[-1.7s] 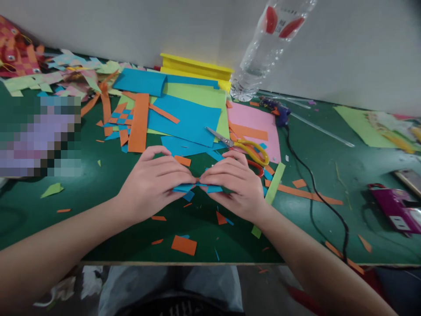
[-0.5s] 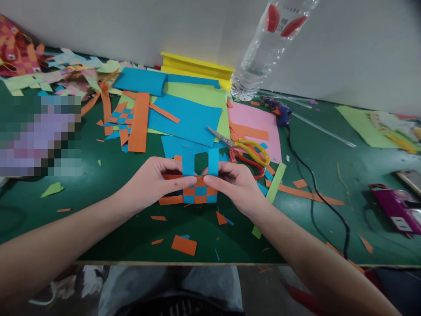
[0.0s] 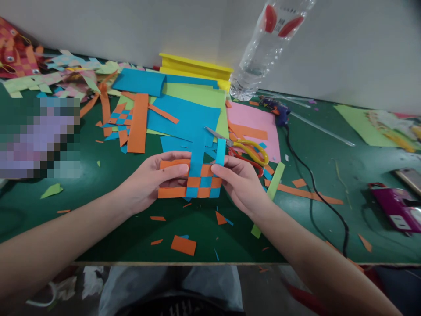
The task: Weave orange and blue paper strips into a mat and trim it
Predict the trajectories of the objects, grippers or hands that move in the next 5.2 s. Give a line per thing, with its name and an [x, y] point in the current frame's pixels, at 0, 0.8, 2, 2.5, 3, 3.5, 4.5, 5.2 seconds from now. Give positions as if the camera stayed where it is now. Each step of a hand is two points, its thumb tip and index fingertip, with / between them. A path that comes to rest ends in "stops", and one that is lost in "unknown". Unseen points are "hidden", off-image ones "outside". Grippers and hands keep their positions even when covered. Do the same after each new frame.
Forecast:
orange and blue woven paper mat: [200, 176] [205, 183] [192, 183] [191, 177] [182, 158] [178, 151] stops
scissors with yellow and red handles: [238, 148] [238, 148] [237, 148] [235, 144] [246, 135] [235, 150] [232, 152] [231, 153]
left hand: [193, 168]/[190, 158] [195, 177]/[199, 174] [192, 177]/[190, 175] [191, 176]/[180, 180] [171, 156]/[176, 163] [168, 150]/[167, 155] [168, 151]/[170, 159] [173, 153]/[170, 159]
right hand: [210, 167]/[212, 172] [210, 172]/[214, 178] [240, 151]/[243, 143] [238, 155]/[242, 142] [244, 153]/[255, 132] [237, 161]/[243, 143] [234, 164]/[238, 145] [237, 160]/[238, 147]

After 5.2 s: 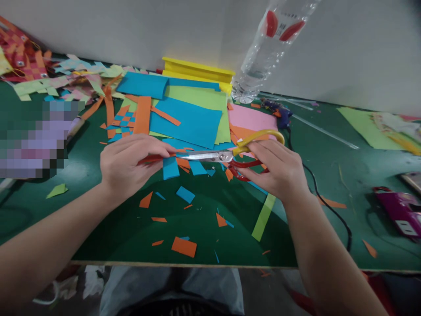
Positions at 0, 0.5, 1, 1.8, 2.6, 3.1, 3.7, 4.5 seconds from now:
orange and blue woven paper mat: [178, 155] [178, 156] [178, 156] [181, 157] [185, 163] [185, 161] [184, 159] [192, 174]
scissors with yellow and red handles: [232, 155] [231, 156] [231, 156] [241, 147] [246, 141] [242, 146] stops
left hand: [175, 155]/[172, 162] [172, 153]/[173, 161] [174, 155]/[172, 162] [174, 156]/[172, 161] [177, 167]/[174, 180] [174, 164]/[176, 177] [174, 149]/[172, 140] [176, 140]/[183, 148]
right hand: [237, 163]/[239, 149] [239, 163]/[238, 149] [240, 164]/[240, 151] [246, 157]/[248, 142] [240, 156]/[255, 140] [240, 159]/[249, 143] [242, 153]/[246, 145] [200, 184]/[208, 186]

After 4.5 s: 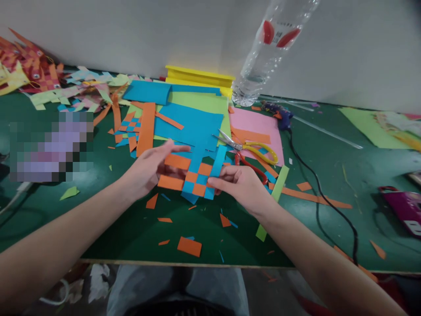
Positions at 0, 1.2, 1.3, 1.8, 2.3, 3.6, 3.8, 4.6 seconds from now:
orange and blue woven paper mat: [196, 176] [195, 158] [197, 161] [197, 167] [195, 179] [196, 199] [195, 196] [194, 195]
left hand: [180, 143]/[186, 151] [185, 153]/[184, 159] [186, 157]/[185, 162] [191, 164]/[188, 158] [193, 168]/[192, 166] [201, 185]/[199, 177] [200, 180]/[197, 174] [199, 191]/[196, 179]
right hand: [204, 185]/[212, 187] [218, 151]/[218, 146] [212, 157]/[210, 152] [205, 166]/[205, 168] [205, 165]/[203, 165] [198, 183]/[198, 188] [198, 179]/[198, 185] [198, 179]/[197, 185]

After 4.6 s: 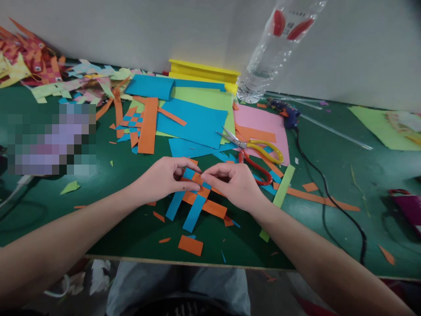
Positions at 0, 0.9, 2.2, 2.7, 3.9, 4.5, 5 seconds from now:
orange and blue woven paper mat: [197, 193] [196, 192] [199, 181] [199, 181] [198, 183] [198, 183] [200, 179]
left hand: [202, 189]/[199, 176] [198, 186]/[199, 172] [200, 182]/[199, 169] [199, 181]/[192, 183] [199, 180]/[197, 164] [198, 185]/[197, 162] [199, 182]/[199, 167]
right hand: [202, 176]/[200, 183] [201, 180]/[201, 184] [206, 169]/[207, 178] [206, 170]/[207, 177] [203, 174]/[205, 182] [203, 173]/[205, 180] [207, 168]/[208, 174]

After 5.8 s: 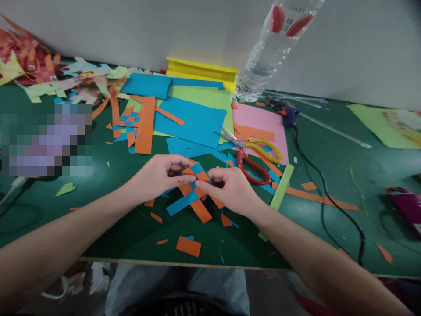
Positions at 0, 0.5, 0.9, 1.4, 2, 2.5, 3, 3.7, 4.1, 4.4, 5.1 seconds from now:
orange and blue woven paper mat: [194, 187] [200, 176] [199, 177] [196, 182] [196, 182] [199, 177] [198, 178] [197, 181] [197, 178] [196, 179] [191, 192]
left hand: [199, 179]/[195, 175] [198, 179]/[194, 180] [197, 182]/[193, 182] [197, 184]/[194, 183] [197, 184]/[195, 183] [194, 162]/[189, 179] [196, 183]/[188, 189] [198, 185]/[181, 192] [198, 183]/[178, 189] [197, 186]/[183, 191] [195, 174]/[193, 175]
right hand: [195, 182]/[220, 192] [205, 172]/[224, 184] [202, 176]/[215, 187] [199, 179]/[209, 189] [199, 179]/[210, 189] [203, 173]/[229, 183] [203, 174]/[228, 185] [197, 178]/[212, 188] [204, 168]/[206, 161] [203, 169]/[204, 168] [197, 179]/[194, 178]

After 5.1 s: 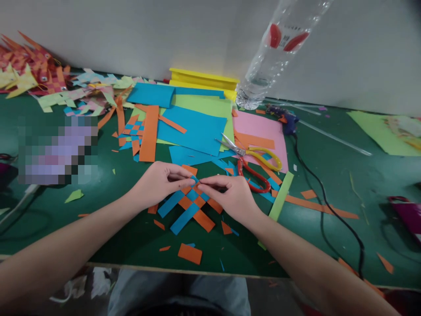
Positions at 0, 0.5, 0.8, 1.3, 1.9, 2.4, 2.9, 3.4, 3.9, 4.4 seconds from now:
orange and blue woven paper mat: [192, 200] [193, 203] [216, 178] [212, 196] [209, 195] [207, 196] [209, 197] [216, 192] [203, 166] [199, 178]
left hand: [196, 183]/[195, 183] [197, 185]/[192, 188] [177, 152]/[178, 160] [197, 186]/[195, 183] [196, 192]/[192, 189] [198, 195]/[194, 187] [194, 188]/[197, 190] [200, 189]/[200, 193] [193, 154]/[192, 155] [198, 167]/[196, 160]
right hand: [198, 187]/[195, 186] [199, 188]/[194, 189] [222, 161]/[216, 164] [212, 178]/[208, 174] [200, 208]/[215, 196] [202, 207]/[221, 203] [213, 194]/[225, 205] [229, 170]/[222, 182] [224, 155]/[221, 157] [211, 169]/[209, 159]

